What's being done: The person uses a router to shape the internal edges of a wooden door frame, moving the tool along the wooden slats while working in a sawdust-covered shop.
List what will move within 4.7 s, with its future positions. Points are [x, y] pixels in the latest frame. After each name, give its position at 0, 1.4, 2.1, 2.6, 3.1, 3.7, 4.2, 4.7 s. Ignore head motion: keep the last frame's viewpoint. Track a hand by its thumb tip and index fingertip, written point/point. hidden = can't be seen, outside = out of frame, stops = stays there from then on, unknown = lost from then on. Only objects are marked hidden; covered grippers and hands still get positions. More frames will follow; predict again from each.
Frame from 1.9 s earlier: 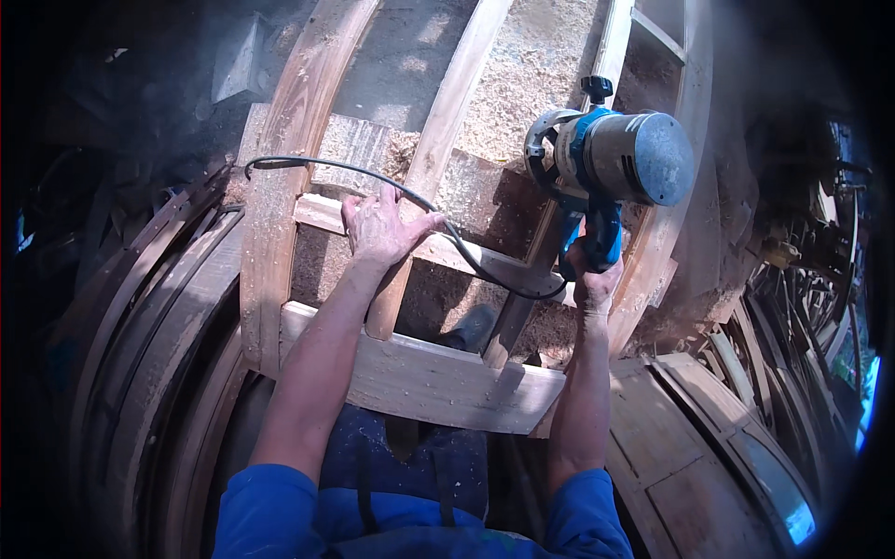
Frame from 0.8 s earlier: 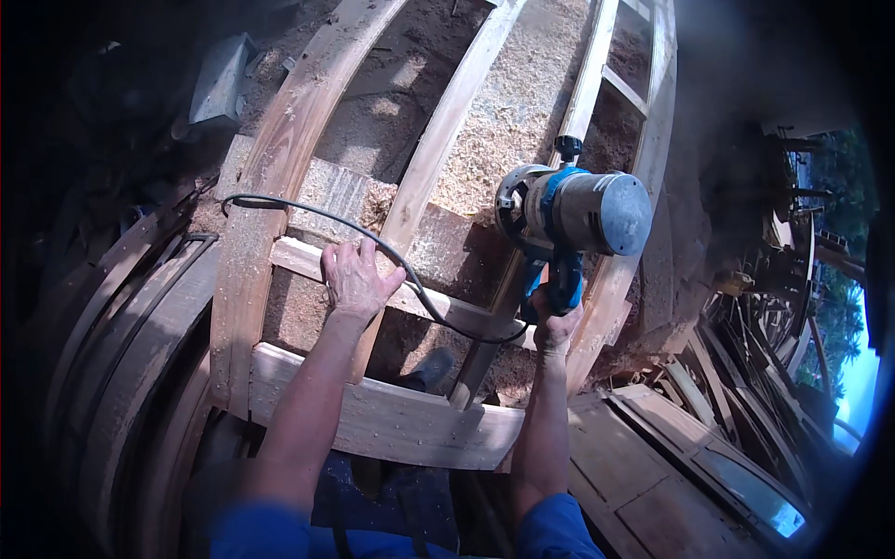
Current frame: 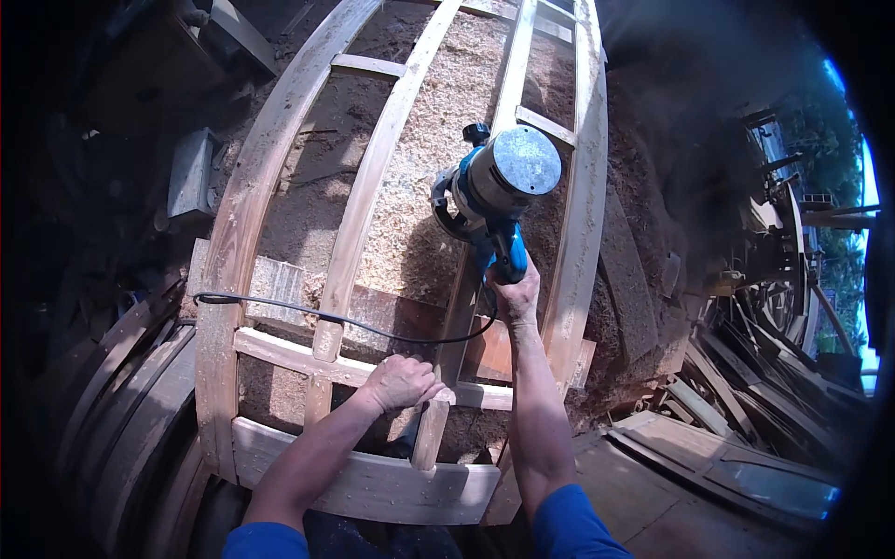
blue and silver electric router: [499, 189] [509, 140] [512, 147] [511, 161] [506, 174] [506, 210] [492, 231] [475, 223]
black power cord: [343, 320] [348, 292] [343, 285] [343, 285] [343, 285] [343, 285] [343, 313] [297, 255]
left hand: [432, 381]/[421, 378] [410, 297]/[395, 269] [413, 297]/[406, 271] [422, 292]/[411, 278] [422, 287]/[413, 285] [422, 290]/[413, 291] [334, 330]/[348, 299] [204, 247]/[225, 216]
right hand: [492, 269]/[498, 253] [504, 212]/[510, 190] [510, 225]/[516, 212] [511, 236]/[518, 220] [508, 251]/[515, 234] [502, 294]/[511, 271] [484, 311]/[492, 296] [467, 304]/[476, 290]

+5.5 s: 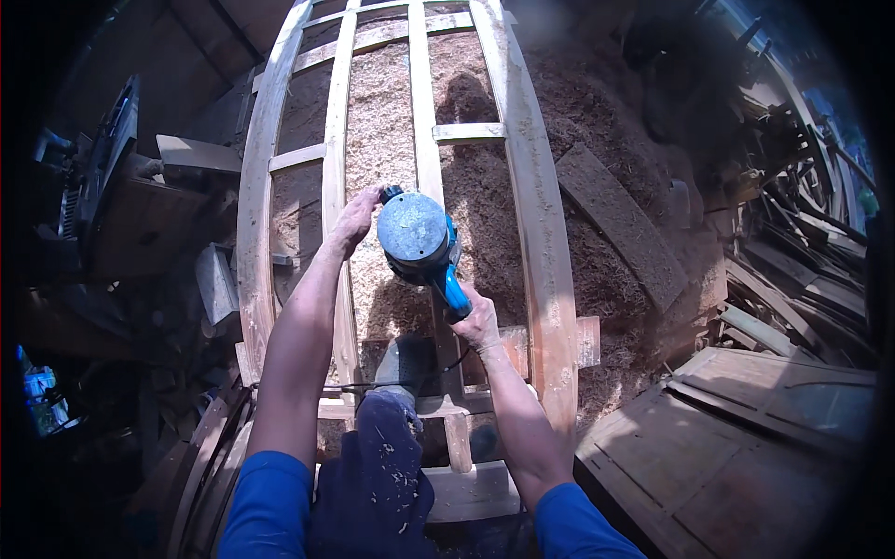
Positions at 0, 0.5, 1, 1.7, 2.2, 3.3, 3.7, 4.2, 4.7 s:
blue and silver electric router: [418, 243] [413, 212] [407, 167] [416, 135] [413, 150] [396, 220] [447, 165] [504, 141] [515, 129]
left hand: [369, 188]/[378, 189] [398, 155]/[403, 166] [398, 115]/[405, 123] [405, 90]/[413, 92] [401, 100]/[410, 105] [380, 159]/[387, 169] [440, 101]/[442, 115] [496, 100]/[502, 103] [513, 94]/[520, 97]
right hand: [449, 312]/[449, 285] [450, 286]/[449, 258] [440, 240]/[444, 212] [438, 202]/[442, 184] [440, 218]/[444, 197] [440, 301]/[436, 263] [461, 249]/[468, 222] [500, 214]/[511, 199] [506, 199]/[516, 185]

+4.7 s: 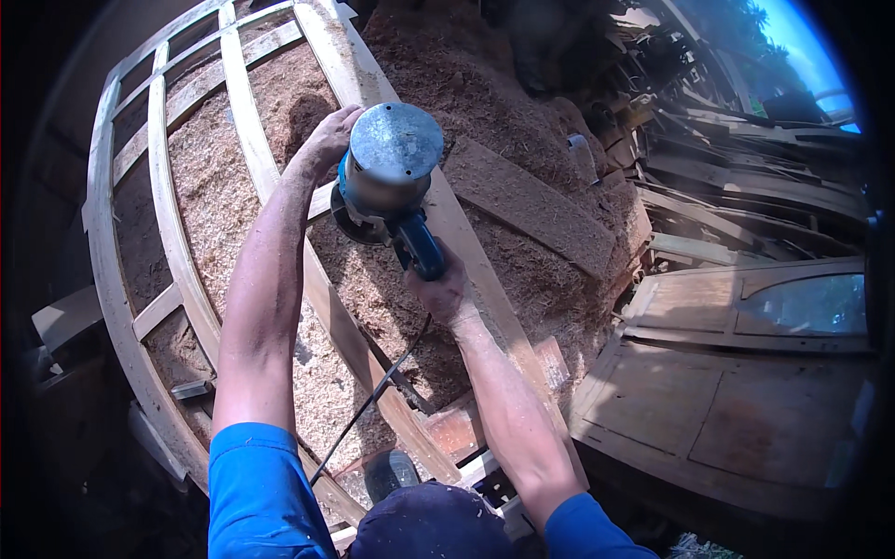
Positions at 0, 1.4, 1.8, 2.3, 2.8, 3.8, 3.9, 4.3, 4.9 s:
blue and silver electric router: [387, 170] [390, 156] [383, 159] [327, 181] [332, 170] [390, 158] [390, 159] [361, 181] [316, 201]
left hand: [370, 120]/[379, 119] [377, 108]/[379, 97] [364, 111]/[370, 102] [288, 123]/[302, 119] [299, 122]/[312, 115] [374, 110]/[379, 104] [373, 111]/[380, 107] [341, 135]/[345, 127] [290, 137]/[298, 146]
right hand: [409, 272]/[414, 246] [412, 259]/[420, 237] [411, 260]/[417, 237] [378, 279]/[383, 250] [378, 271]/[382, 244] [414, 258]/[421, 240] [414, 258]/[420, 240] [393, 271]/[399, 245] [363, 301]/[364, 265]

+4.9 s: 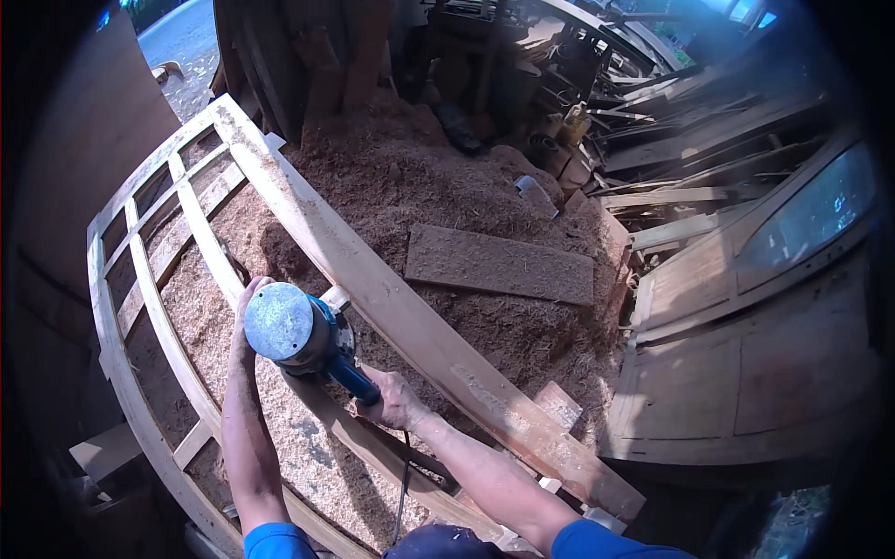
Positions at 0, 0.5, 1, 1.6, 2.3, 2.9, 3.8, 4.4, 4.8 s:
blue and silver electric router: [296, 331] [275, 350] [274, 341] [287, 330] [326, 306] [312, 309] [272, 351] [290, 365] [273, 364]
left hand: [259, 281]/[268, 286] [243, 297]/[250, 301] [249, 287]/[255, 291] [251, 282]/[256, 287] [290, 252]/[299, 262] [279, 253]/[288, 261] [240, 308]/[251, 313] [250, 315]/[260, 321] [239, 317]/[249, 319]
right hand: [360, 406]/[353, 375] [352, 416]/[335, 386] [345, 412]/[336, 376] [354, 397]/[349, 375] [376, 377]/[375, 353] [367, 383]/[365, 358] [356, 407]/[335, 381] [369, 421]/[345, 396] [353, 426]/[335, 401]

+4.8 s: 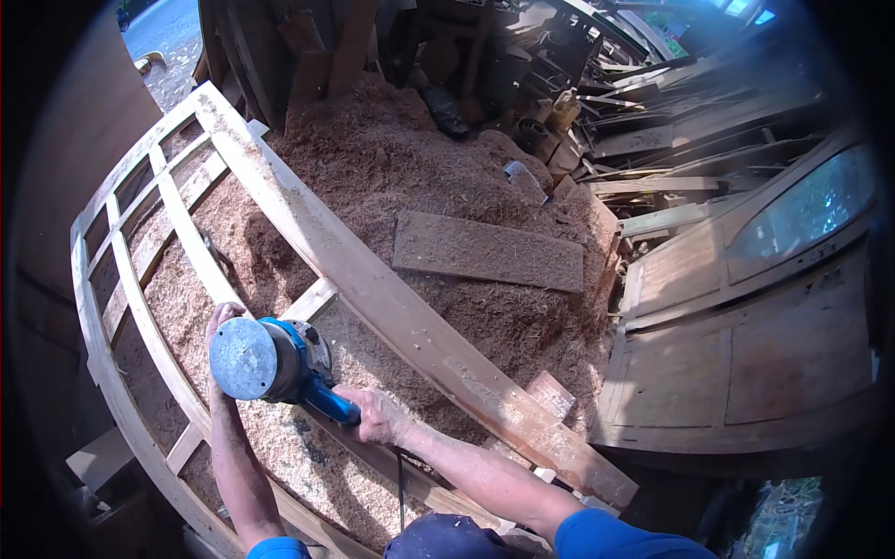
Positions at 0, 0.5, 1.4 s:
blue and silver electric router: [267, 362] [262, 352] [282, 319]
left hand: [231, 315]/[241, 317] [222, 310]/[233, 305] [231, 286]/[241, 272]
right hand: [351, 423]/[332, 397] [343, 417]/[332, 395] [355, 391]/[348, 370]

